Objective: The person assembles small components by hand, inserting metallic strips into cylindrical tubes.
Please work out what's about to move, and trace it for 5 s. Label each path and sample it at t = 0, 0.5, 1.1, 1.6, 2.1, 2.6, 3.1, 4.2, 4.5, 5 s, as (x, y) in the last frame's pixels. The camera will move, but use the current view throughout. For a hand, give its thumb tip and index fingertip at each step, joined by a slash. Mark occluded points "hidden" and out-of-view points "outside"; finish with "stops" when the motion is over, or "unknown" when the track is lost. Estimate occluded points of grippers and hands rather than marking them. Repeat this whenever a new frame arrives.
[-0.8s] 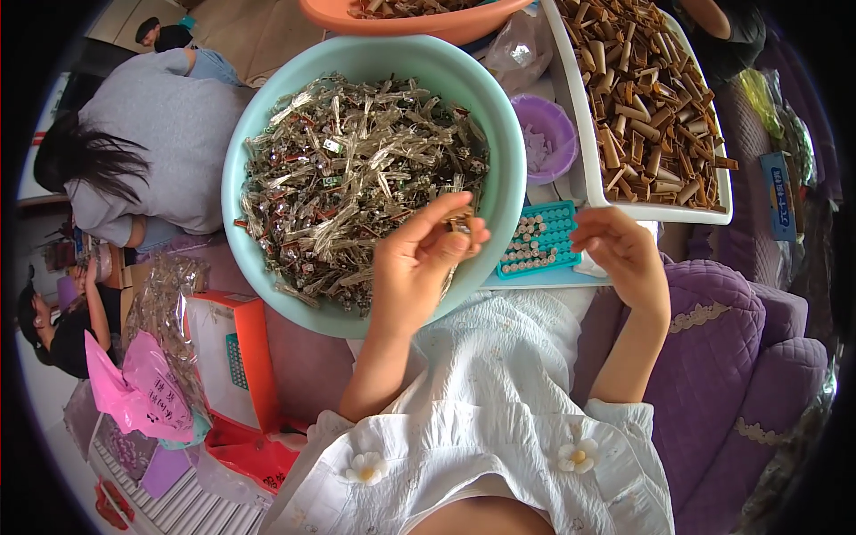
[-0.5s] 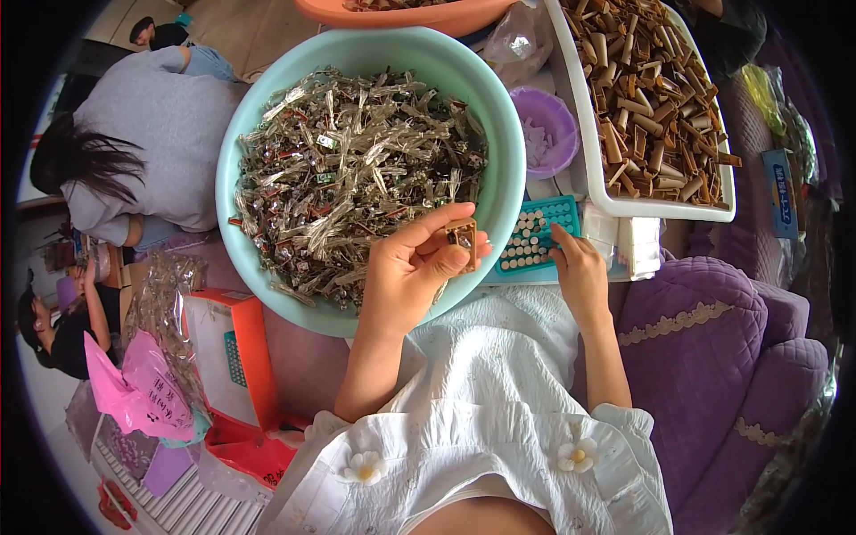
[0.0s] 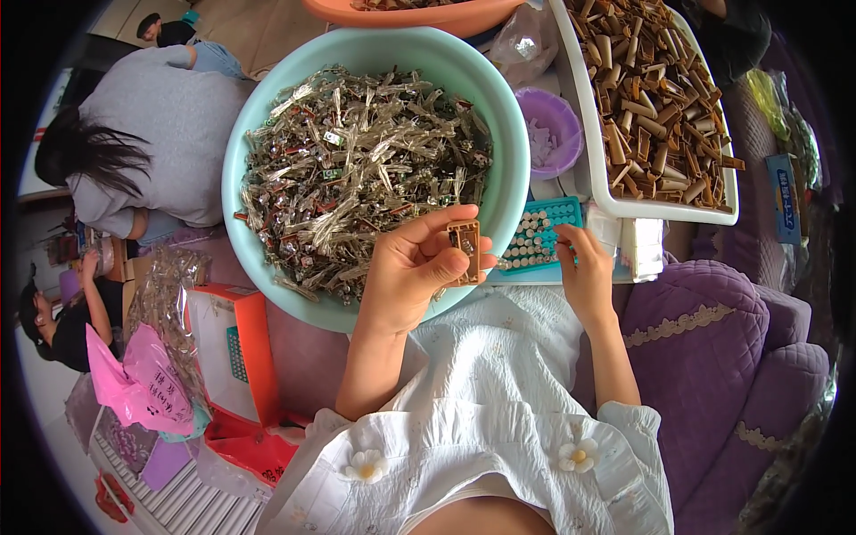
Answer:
brown plastic casing with metal insert: (464, 251) (493, 256) (482, 261) (484, 258) (455, 260) (456, 261) (460, 261) (484, 264) (474, 252) (487, 252)
left hand: (463, 257)/(470, 209) (497, 266)/(501, 225) (486, 261)/(492, 230) (489, 270)/(487, 226) (459, 255)/(468, 229) (458, 253)/(467, 231) (463, 254)/(471, 232) (485, 273)/(489, 236) (478, 257)/(479, 219) (490, 261)/(491, 219)
right hand: (563, 247)/(560, 233) (516, 255)/(523, 245) (559, 259)/(560, 247) (504, 255)/(517, 253) (542, 234)/(550, 217) (553, 224)/(554, 211) (544, 225)/(542, 213) (495, 259)/(506, 261) (482, 248)/(496, 237) (500, 247)/(502, 239)

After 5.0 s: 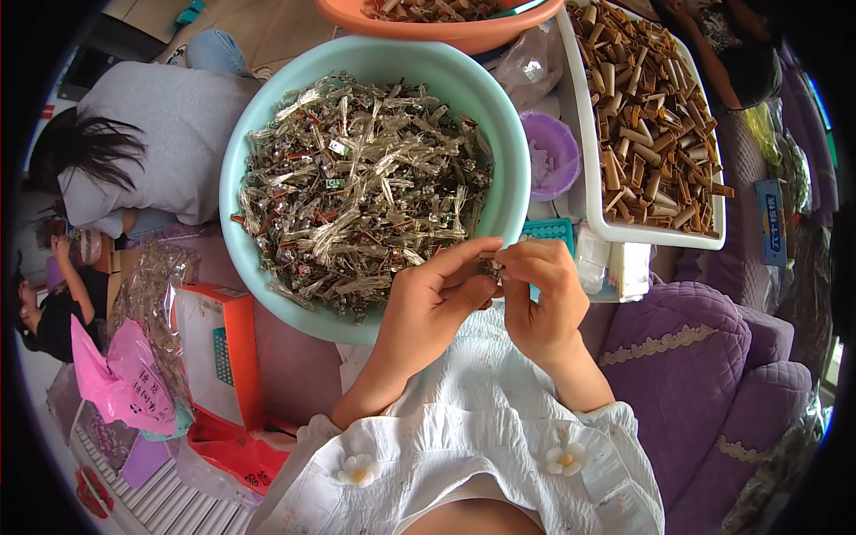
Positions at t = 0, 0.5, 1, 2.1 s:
brown plastic casing with metal insert: (490, 272) (492, 263) (491, 253) (417, 213)
left hand: (492, 280)/(494, 239) (493, 276)/(494, 237) (490, 264)/(492, 236) (393, 210)/(401, 177)
right hand: (502, 268)/(507, 261) (504, 267)/(513, 273) (509, 248)/(507, 227) (654, 182)/(666, 166)

